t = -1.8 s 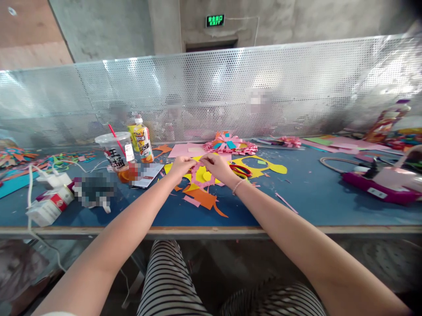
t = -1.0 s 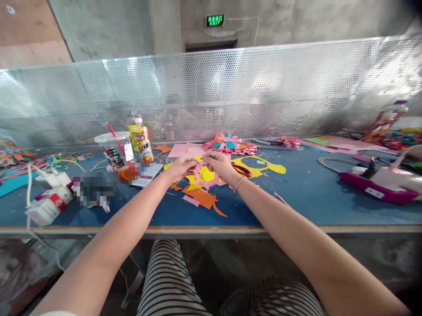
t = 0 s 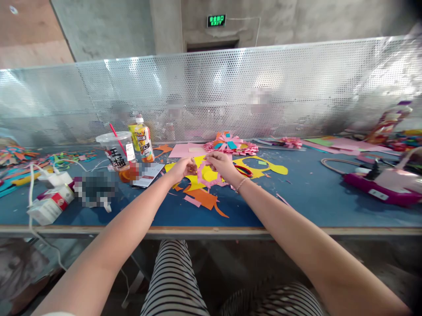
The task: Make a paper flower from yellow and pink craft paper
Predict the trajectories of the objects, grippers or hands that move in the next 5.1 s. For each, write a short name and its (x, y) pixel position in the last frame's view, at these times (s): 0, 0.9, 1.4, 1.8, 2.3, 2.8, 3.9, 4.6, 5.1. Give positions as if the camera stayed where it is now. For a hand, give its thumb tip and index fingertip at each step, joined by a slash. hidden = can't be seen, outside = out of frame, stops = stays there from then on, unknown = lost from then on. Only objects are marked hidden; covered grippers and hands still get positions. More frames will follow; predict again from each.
left hand: (194, 164)/(194, 164) (201, 163)/(199, 166) (200, 164)/(199, 165) (201, 164)/(199, 165) (201, 163)/(199, 165) (201, 160)/(199, 162) (204, 163)/(199, 165) stops

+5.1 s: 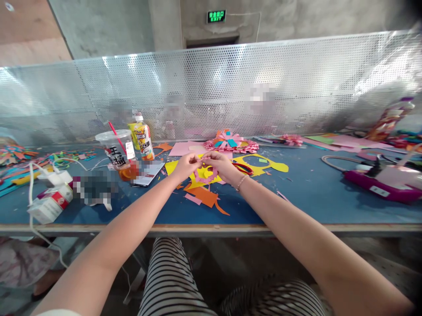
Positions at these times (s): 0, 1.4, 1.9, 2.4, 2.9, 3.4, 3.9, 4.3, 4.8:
right hand: (202, 160)/(203, 160) (202, 161)/(203, 163) (203, 162)/(203, 166) (206, 151)/(204, 159) (205, 158)/(204, 157) stops

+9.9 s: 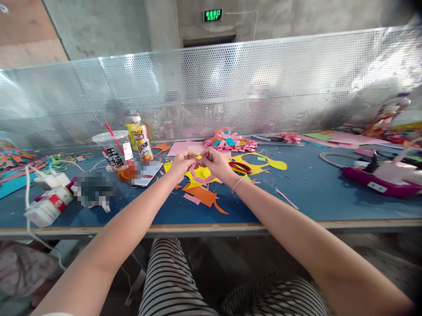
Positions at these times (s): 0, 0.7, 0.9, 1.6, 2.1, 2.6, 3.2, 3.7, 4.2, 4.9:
pink scalloped paper ring: (203, 171) (202, 171) (200, 168) (200, 165) (198, 162) (199, 165) (200, 167) (197, 164) (198, 164) (188, 152)
left hand: (199, 161)/(197, 156) (197, 160)/(196, 156) (195, 158)/(194, 155) (198, 158)/(196, 156) (194, 155)/(190, 154) (198, 154)/(198, 156) (197, 157)/(196, 159) (193, 153)/(192, 155) (198, 154)/(196, 155) (191, 155)/(188, 154)
right hand: (202, 160)/(201, 156) (199, 161)/(200, 156) (202, 157)/(202, 154) (203, 154)/(203, 152) (203, 152)/(204, 155) (202, 157)/(203, 157) (203, 156)/(205, 160) (204, 152)/(203, 158) (202, 155)/(209, 163) unknown

